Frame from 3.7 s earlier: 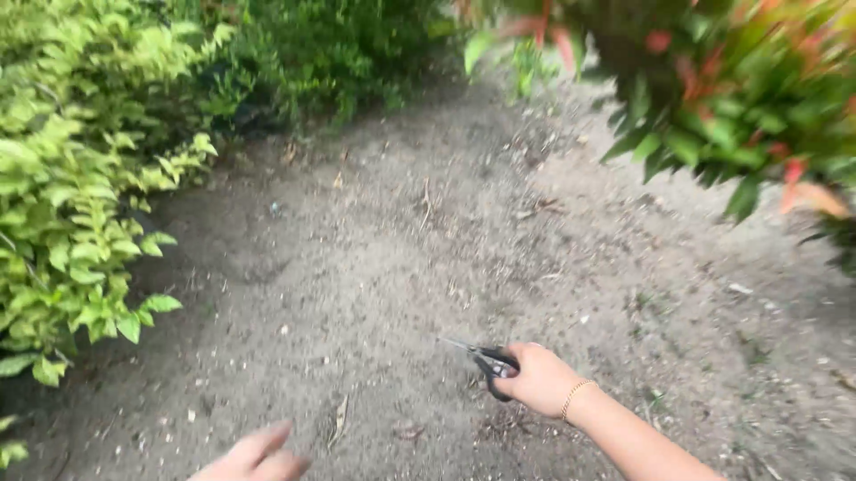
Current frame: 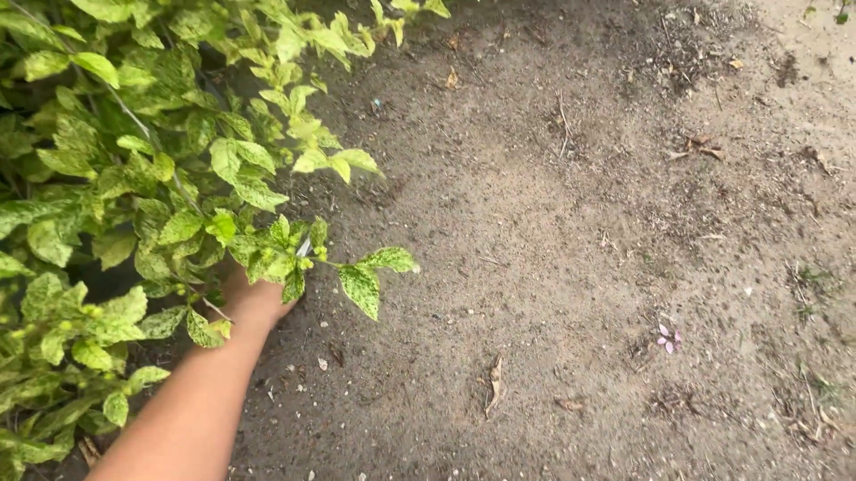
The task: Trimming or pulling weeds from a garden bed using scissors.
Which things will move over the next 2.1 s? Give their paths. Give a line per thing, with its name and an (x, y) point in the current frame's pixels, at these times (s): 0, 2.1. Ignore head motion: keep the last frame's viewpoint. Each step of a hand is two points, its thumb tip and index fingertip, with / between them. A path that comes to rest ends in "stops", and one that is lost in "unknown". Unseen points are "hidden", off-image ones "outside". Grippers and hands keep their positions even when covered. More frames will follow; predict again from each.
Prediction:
black-handled scissors: (301, 253) (373, 339)
left hand: (299, 276)/(276, 251) (385, 365)/(395, 382)

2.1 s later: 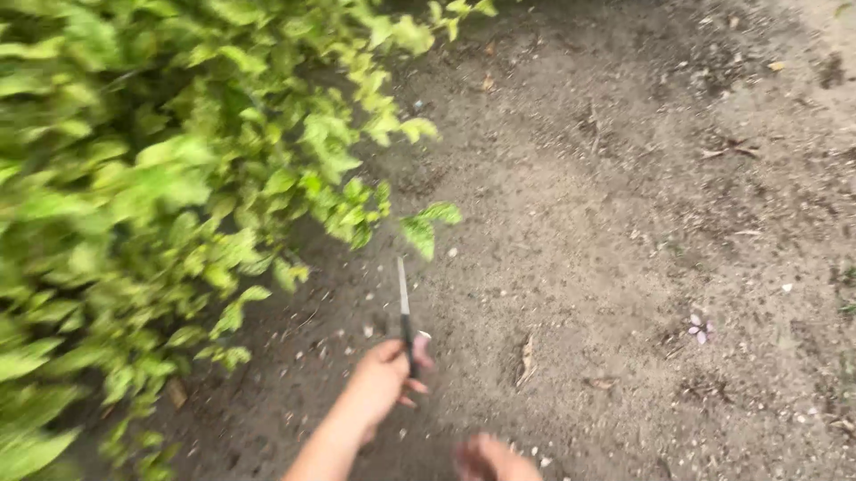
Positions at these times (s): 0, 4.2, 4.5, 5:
black-handled scissors: (407, 321) hidden (309, 340) (289, 458)
right hand: (460, 460)/(460, 438) (331, 323)/(337, 319) (315, 344)/(332, 319) (321, 441)/(319, 434)

